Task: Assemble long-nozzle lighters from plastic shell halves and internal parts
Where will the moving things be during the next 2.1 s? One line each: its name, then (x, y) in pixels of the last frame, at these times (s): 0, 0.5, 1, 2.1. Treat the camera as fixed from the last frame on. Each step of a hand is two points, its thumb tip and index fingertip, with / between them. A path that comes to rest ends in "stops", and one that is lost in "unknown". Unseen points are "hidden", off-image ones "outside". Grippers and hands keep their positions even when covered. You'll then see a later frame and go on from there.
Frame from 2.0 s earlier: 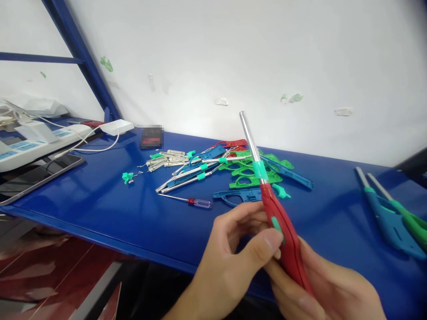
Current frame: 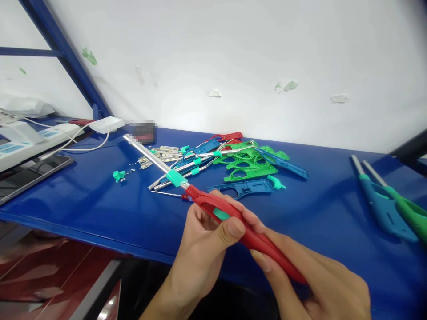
red long-nozzle lighter: (212, 207) (210, 205) (230, 214) (280, 251)
left hand: (249, 216)/(247, 213) (241, 214)/(240, 214) (262, 218)/(246, 219) (289, 305)/(269, 293)
right hand: (259, 250)/(252, 230) (254, 251)/(252, 236) (295, 228)/(270, 225) (293, 243)/(292, 246)

